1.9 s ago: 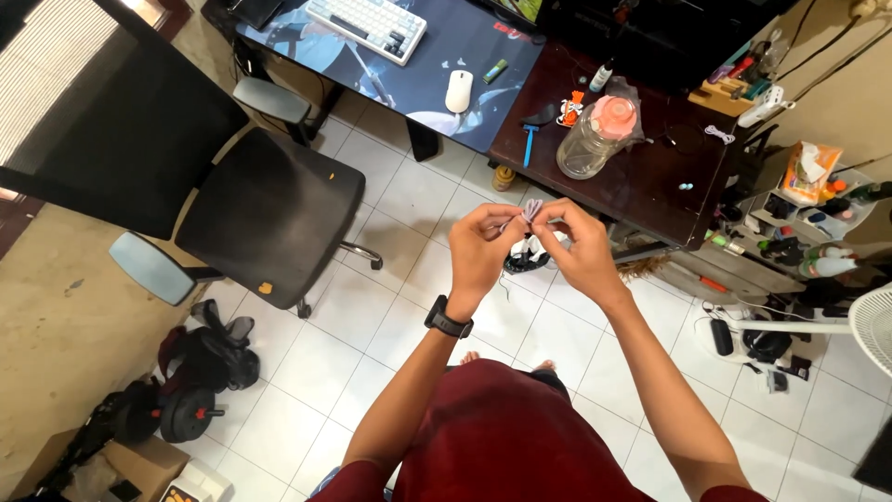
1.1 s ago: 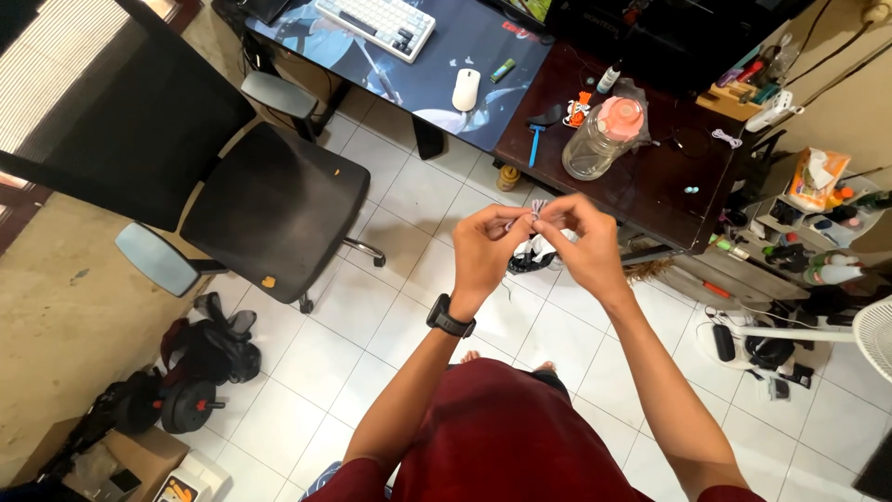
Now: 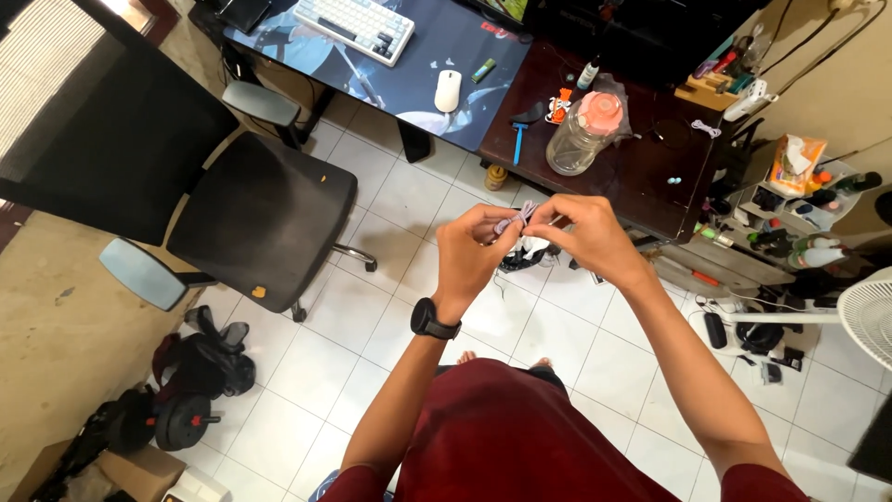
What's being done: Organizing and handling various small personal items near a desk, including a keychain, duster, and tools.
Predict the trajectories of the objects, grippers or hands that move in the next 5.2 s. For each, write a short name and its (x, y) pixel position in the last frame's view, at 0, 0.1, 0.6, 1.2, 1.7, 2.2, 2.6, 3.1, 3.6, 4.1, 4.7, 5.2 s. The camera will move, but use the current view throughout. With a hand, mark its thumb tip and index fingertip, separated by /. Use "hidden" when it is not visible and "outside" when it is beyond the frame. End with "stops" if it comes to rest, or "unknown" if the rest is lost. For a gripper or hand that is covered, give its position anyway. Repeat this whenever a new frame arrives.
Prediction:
bundled lilac cable: (519, 218) (516, 216) (534, 233) (540, 238) (651, 290) (750, 252) (756, 229) (766, 273) (793, 385) (774, 354) (732, 336) (724, 330)
bundled lilac cable: (707, 128) (707, 128) (707, 128) (707, 128) (707, 128) (707, 128) (688, 154) (684, 295) (720, 390) (710, 366) (681, 349) (675, 341)
grey drawer with orange handle: (697, 275) (697, 275) (697, 275) (697, 275) (697, 275) (697, 275) (697, 275) (697, 275) (697, 275) (697, 275) (762, 292) (769, 312)
left hand: (518, 224)/(514, 214) (517, 223)/(514, 209) (534, 242)/(523, 224) (544, 250)/(541, 231) (654, 296)/(651, 277) (754, 258)/(748, 243) (762, 234)/(752, 222) (770, 285)/(762, 266) (804, 396)/(795, 383) (784, 359)/(768, 343) (739, 337)/(726, 329) (733, 333)/(713, 323)
right hand: (529, 229)/(535, 221) (530, 225)/(537, 218) (543, 223)/(554, 210) (581, 218)/(574, 209) (682, 304)/(669, 296) (790, 211)/(790, 211) (752, 152)/(764, 148) (785, 284)/(778, 275) (824, 404)/(813, 393) (773, 340)/(775, 334) (745, 313)/(757, 296) (742, 335)/(741, 327)

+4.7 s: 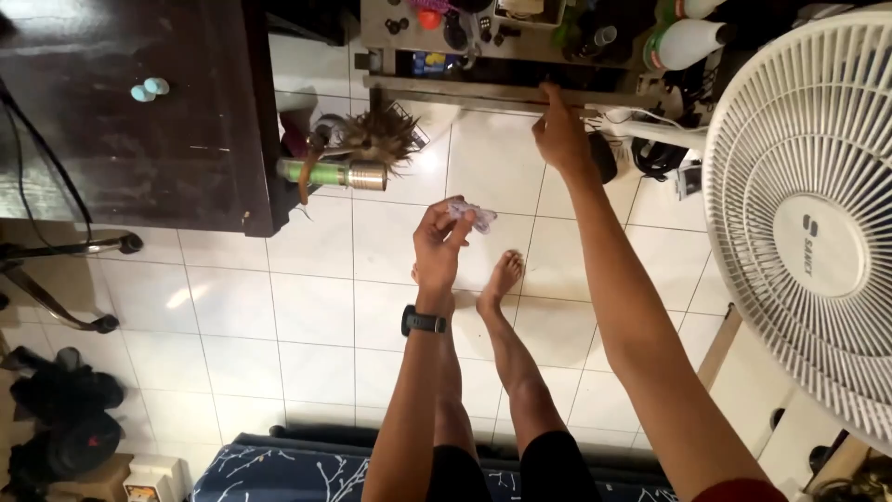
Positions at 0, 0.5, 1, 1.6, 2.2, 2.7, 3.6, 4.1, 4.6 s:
bundled lilac cable: (466, 212) (478, 192) (430, 156) hidden hidden hidden hidden hidden hidden
bundled lilac cable: (481, 220) (489, 202) (467, 127) (457, 134) hidden hidden hidden hidden hidden
grey drawer with orange handle: (502, 95) (504, 139) (504, 139) (504, 139) (488, 154) (485, 125) (522, 111) stops
left hand: (471, 213)/(462, 200) (486, 193)/(464, 184) (445, 148)/(426, 135) (432, 150)/(429, 150) (448, 172)/(452, 165) (450, 147)/(444, 121) outside outside outside
right hand: (538, 122)/(544, 81) (528, 173)/(527, 157) (471, 136)/(474, 125) (462, 139)/(466, 123) (526, 166)/(514, 173) (508, 151)/(512, 127) outside outside outside

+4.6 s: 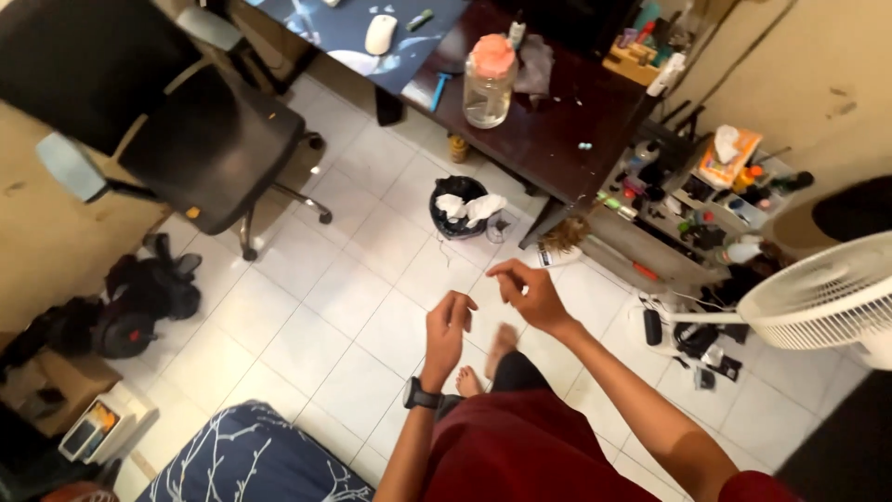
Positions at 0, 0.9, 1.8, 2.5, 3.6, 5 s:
clear water bottle with pink lid: (488, 81) (488, 81) (473, 80) (135, 82) outside outside
left hand: (465, 297)/(475, 309) (353, 55)/(353, 40) (294, 94)/(310, 93) (130, 104)/(55, 79) outside outside
right hand: (498, 279)/(491, 277) (446, 141)/(437, 145) (504, 63)/(491, 62) (159, 43)/(147, 55) outside outside

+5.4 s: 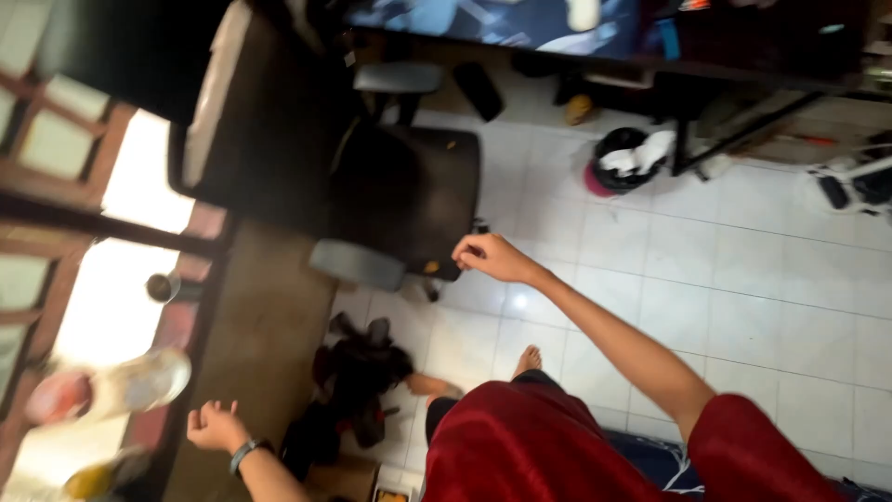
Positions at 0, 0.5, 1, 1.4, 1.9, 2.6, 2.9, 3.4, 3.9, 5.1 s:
grey drawer with orange handle: (794, 139) (794, 139) (794, 139) (794, 139) (794, 139) (794, 139) (794, 139) (794, 139) (794, 139) (856, 124)
thin black cable: hidden hidden hidden hidden (781, 39) (822, 43) (852, 45) outside outside hidden
left hand: (205, 399)/(187, 408) (567, 313)/(573, 306) (726, 244)/(728, 248) (786, 142)/(783, 147) (779, 82)/(771, 86) outside (849, 77)/(855, 75) outside outside outside
right hand: (460, 258)/(455, 259) (665, 321)/(653, 319) (813, 277)/(794, 274) outside outside/(881, 78) outside outside outside outside outside

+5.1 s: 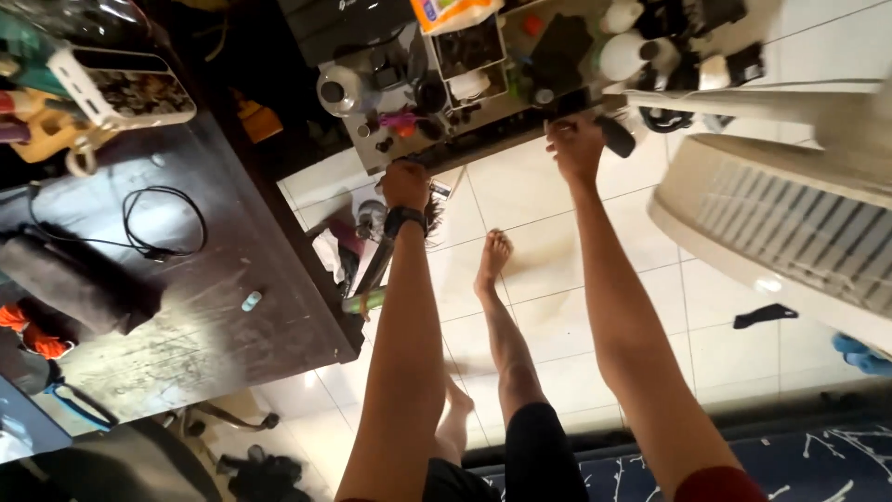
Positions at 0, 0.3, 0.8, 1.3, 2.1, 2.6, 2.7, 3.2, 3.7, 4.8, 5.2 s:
grey drawer with orange handle: (495, 145) (484, 160) (483, 135) stops
coiled black USB cable: (162, 223) (162, 223) (162, 223) (162, 223) (162, 223) (162, 223) (162, 223) (162, 223) (162, 223) (157, 363) (172, 467)
left hand: (419, 167)/(418, 169) (419, 166)/(414, 163) (469, 250)/(458, 227) (411, 393)/(415, 383) (320, 351)/(326, 339) (318, 340)/(330, 325) (318, 339)/(332, 325) (278, 412)/(284, 395) (237, 491)/(243, 476) outside outside
right hand: (547, 125)/(550, 126) (531, 129)/(545, 120) (502, 246)/(505, 249) (375, 268)/(369, 254) (373, 283)/(367, 284) (372, 278)/(364, 279) (381, 266)/(359, 270) (327, 319)/(328, 315) (166, 371)/(166, 367) (28, 492)/(36, 469) outside

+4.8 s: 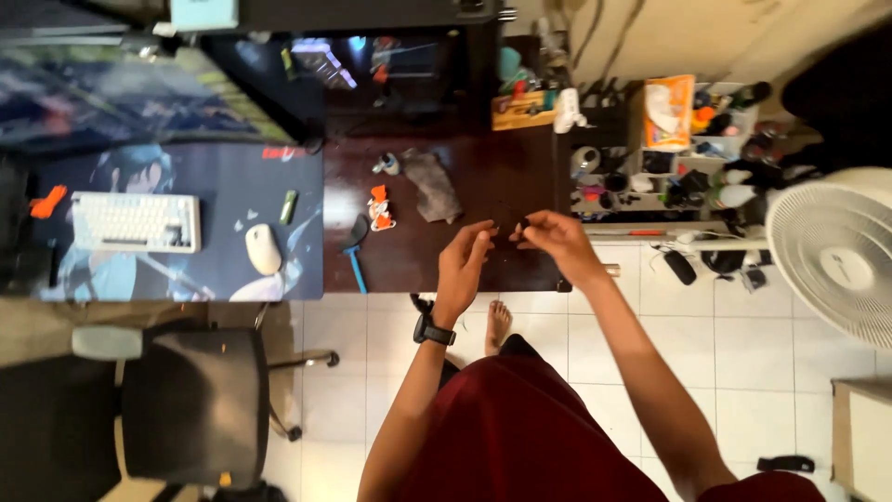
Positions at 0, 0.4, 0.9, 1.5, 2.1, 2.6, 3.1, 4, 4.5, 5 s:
grey drawer with orange handle: (634, 233) (634, 233) (634, 233) (634, 233) (634, 233) (634, 233) (634, 233) (634, 233) (634, 233) (652, 226)
coiled black USB cable: (507, 234) (494, 293) (449, 327) (432, 386) (528, 460) outside outside (679, 294) (662, 232) (668, 197)
left hand: (484, 234)/(491, 225) (473, 289)/(476, 275) (409, 360)/(415, 354) (401, 417)/(389, 406) (510, 476)/(530, 459) outside outside (684, 284)/(688, 283) (682, 207)/(678, 208) (672, 191)/(660, 195)
right hand: (529, 231)/(524, 227) (495, 292)/(492, 283) (429, 332)/(436, 310) (410, 388)/(412, 380) outside/(548, 483) outside outside (717, 284)/(720, 268) (693, 230)/(688, 224) (699, 192)/(706, 193)

